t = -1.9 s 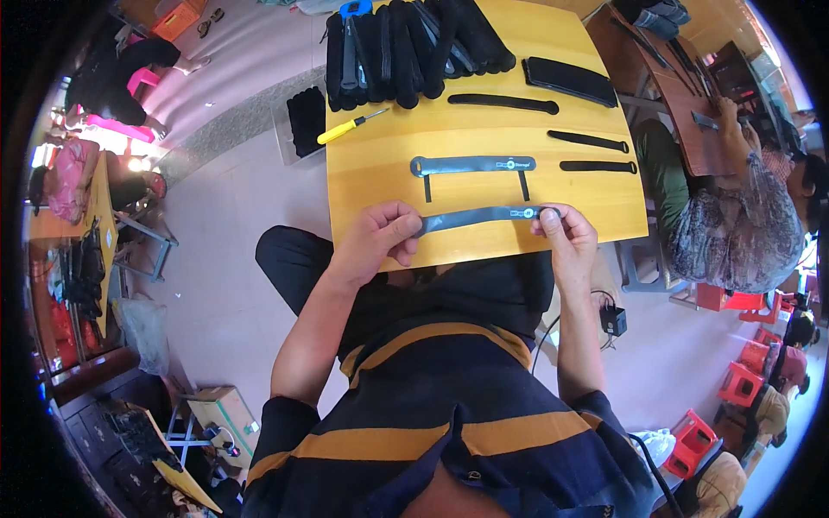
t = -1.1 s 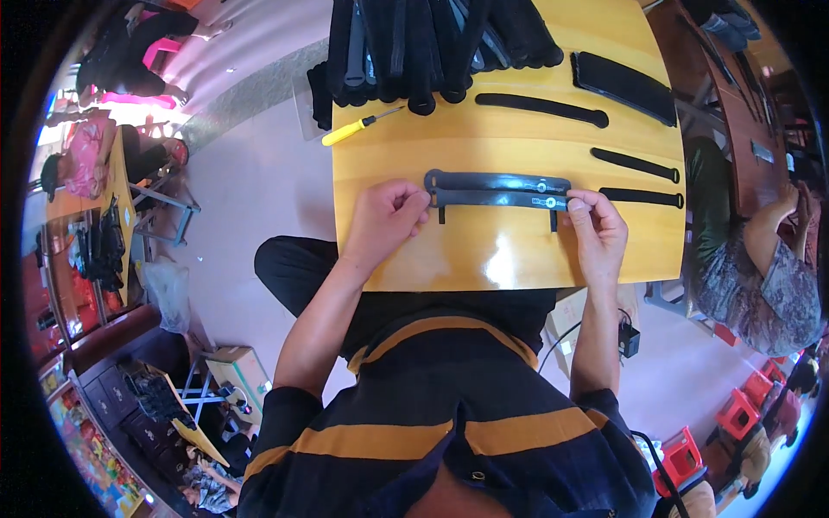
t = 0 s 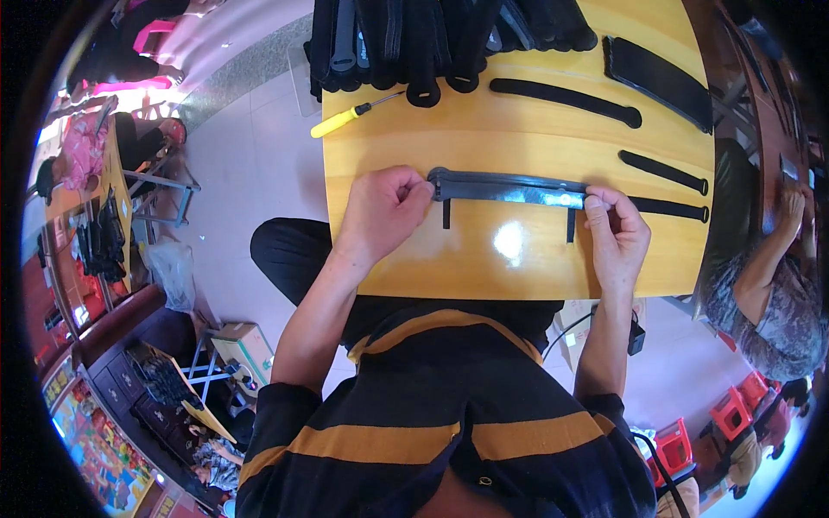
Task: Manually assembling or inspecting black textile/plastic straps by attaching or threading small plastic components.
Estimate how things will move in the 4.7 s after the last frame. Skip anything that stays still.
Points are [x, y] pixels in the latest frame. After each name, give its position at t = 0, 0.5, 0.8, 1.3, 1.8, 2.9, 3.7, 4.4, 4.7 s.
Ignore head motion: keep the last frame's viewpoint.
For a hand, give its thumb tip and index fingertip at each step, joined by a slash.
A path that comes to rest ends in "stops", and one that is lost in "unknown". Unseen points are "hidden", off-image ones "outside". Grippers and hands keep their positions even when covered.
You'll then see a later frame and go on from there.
left hand: [428, 186]/[423, 202] [422, 189]/[416, 202] [423, 186]/[416, 200] [425, 186]/[420, 200] [427, 183]/[422, 194] [428, 186]/[418, 197] [429, 180]/[417, 190] [471, 150]/[462, 145] [469, 149]/[462, 143]
right hand: [589, 200]/[590, 190] [584, 198]/[587, 190] [584, 198]/[588, 190] [586, 196]/[589, 190] [587, 194]/[590, 190] [586, 195]/[592, 192] [586, 197]/[594, 184] [539, 127]/[540, 87] [578, 129]/[589, 98]

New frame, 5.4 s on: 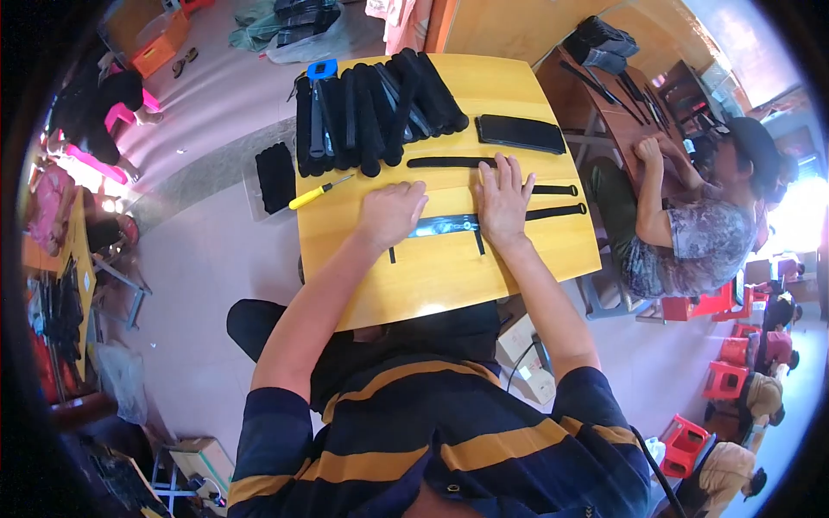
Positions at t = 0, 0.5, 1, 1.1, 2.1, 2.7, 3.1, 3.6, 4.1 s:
black hook-and-loop strap with logo: [549, 212] [549, 212] [550, 211] [550, 219] [478, 298] [454, 255] [452, 257] [442, 239] [438, 233]
left hand: [424, 198]/[417, 194] [391, 205]/[387, 204] [350, 282]/[345, 269] [350, 285]/[344, 273] [397, 305]/[393, 276] [391, 293]/[397, 290] [384, 272]/[386, 277] [378, 244]/[374, 243] [379, 242]/[369, 232]
right hand: [480, 186]/[485, 165] [481, 185]/[487, 163] [523, 225]/[534, 203] [521, 241]/[533, 218] [497, 287]/[508, 280] [494, 236]/[494, 231] [500, 244]/[494, 241] [491, 232]/[488, 226] [490, 227]/[489, 221]

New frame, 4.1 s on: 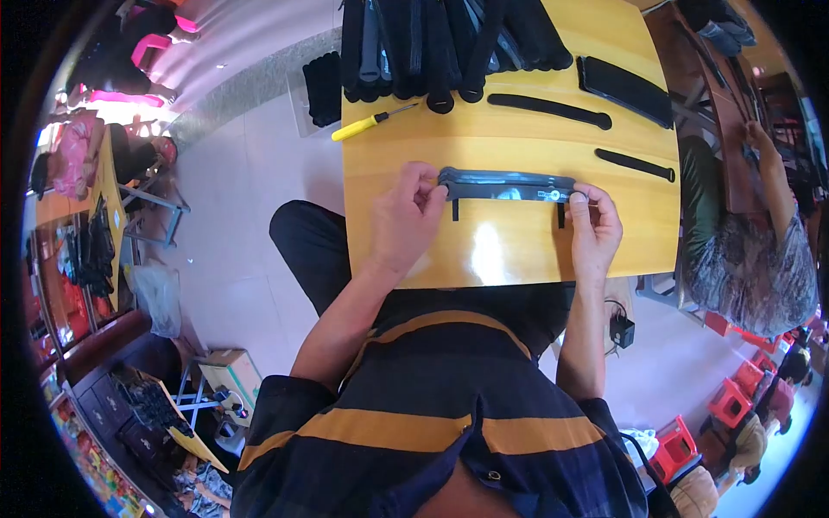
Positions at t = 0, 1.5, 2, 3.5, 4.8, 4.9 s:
left hand: [441, 190]/[431, 176] [442, 195]/[434, 179] [439, 196]/[432, 177] [410, 187]/[407, 173] [504, 163]/[509, 157] [528, 165]/[536, 157]
right hand: [574, 196]/[575, 188] [572, 197]/[572, 192] [568, 196]/[570, 192] [587, 189]/[591, 172] [605, 171]/[616, 155] [614, 174]/[623, 158]

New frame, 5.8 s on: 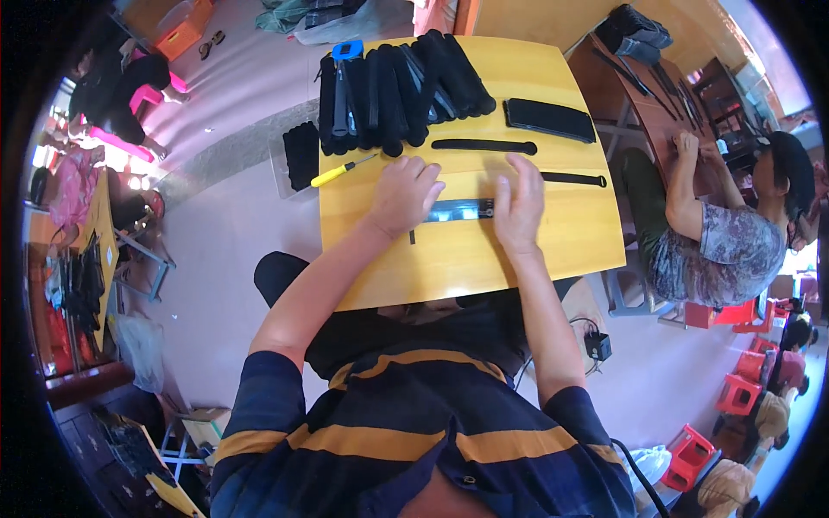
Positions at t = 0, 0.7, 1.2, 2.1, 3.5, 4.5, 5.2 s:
black hook-and-loop strap with logo: [566, 177] [566, 177] [570, 221] [487, 301] [458, 221] stops
left hand: [442, 189]/[437, 174] [431, 200]/[424, 183] [421, 281]/[418, 247] [442, 317]/[448, 308] [399, 232]/[395, 238] stops
right hand: [505, 179]/[510, 157] [507, 171]/[508, 148] [535, 245]/[548, 222] [531, 276]/[531, 273] [515, 215]/[515, 221] [515, 216]/[515, 223] [516, 222]/[515, 225]

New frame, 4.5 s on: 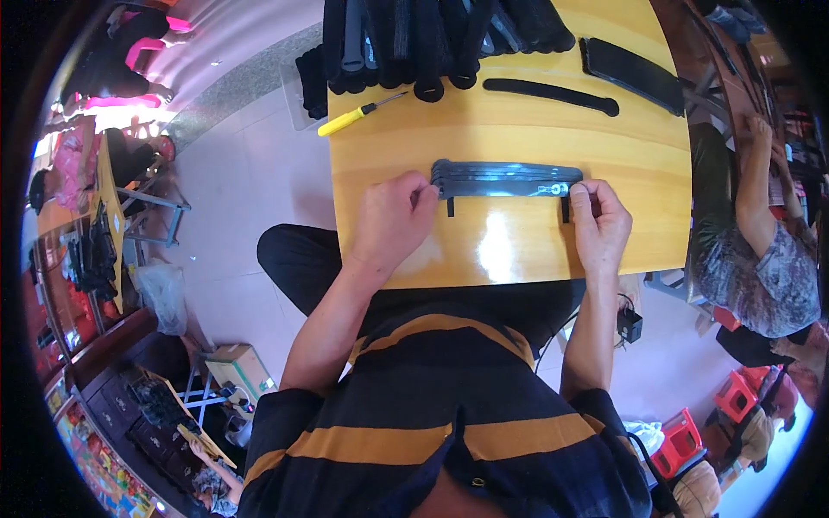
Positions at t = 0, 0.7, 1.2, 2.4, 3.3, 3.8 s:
black hook-and-loop strap with logo: [508, 188] [511, 192] [507, 195] [499, 171] [488, 233] [480, 276]
left hand: [432, 189]/[426, 200] [431, 186]/[424, 197] [452, 199]/[440, 180] [482, 173]/[484, 168] [286, 272]/[288, 262] [428, 319]/[390, 266]
right hand: [577, 186]/[576, 193] [582, 204]/[580, 206] [539, 210]/[540, 211] [529, 157]/[525, 153] [439, 260]/[440, 229] [493, 261]/[491, 247]

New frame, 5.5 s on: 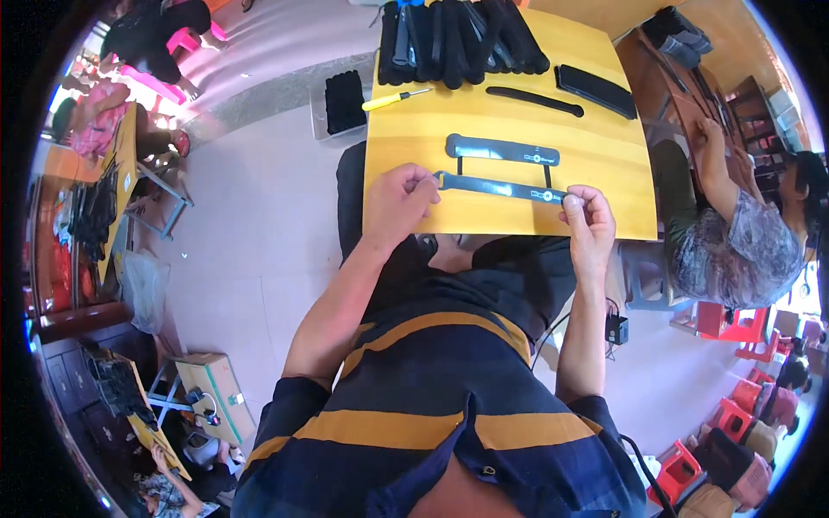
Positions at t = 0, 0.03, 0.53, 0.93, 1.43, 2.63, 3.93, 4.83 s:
black hook-and-loop strap with logo: [505, 189] [505, 186] [508, 169] [507, 167] [505, 170] [502, 171] [501, 168] [497, 157]
left hand: [434, 183]/[434, 188] [435, 179]/[435, 184] [439, 168]/[436, 175] [442, 167]/[437, 175] [441, 170]/[436, 178] [437, 170]/[433, 177] [438, 168]/[433, 175] [459, 137]/[452, 137]
right hand: [568, 197]/[569, 191] [568, 194]/[567, 189] [565, 176]/[565, 174] [564, 175]/[563, 172] [561, 180]/[561, 175] [555, 176]/[557, 175] [553, 175]/[555, 172] [553, 142]/[560, 120]

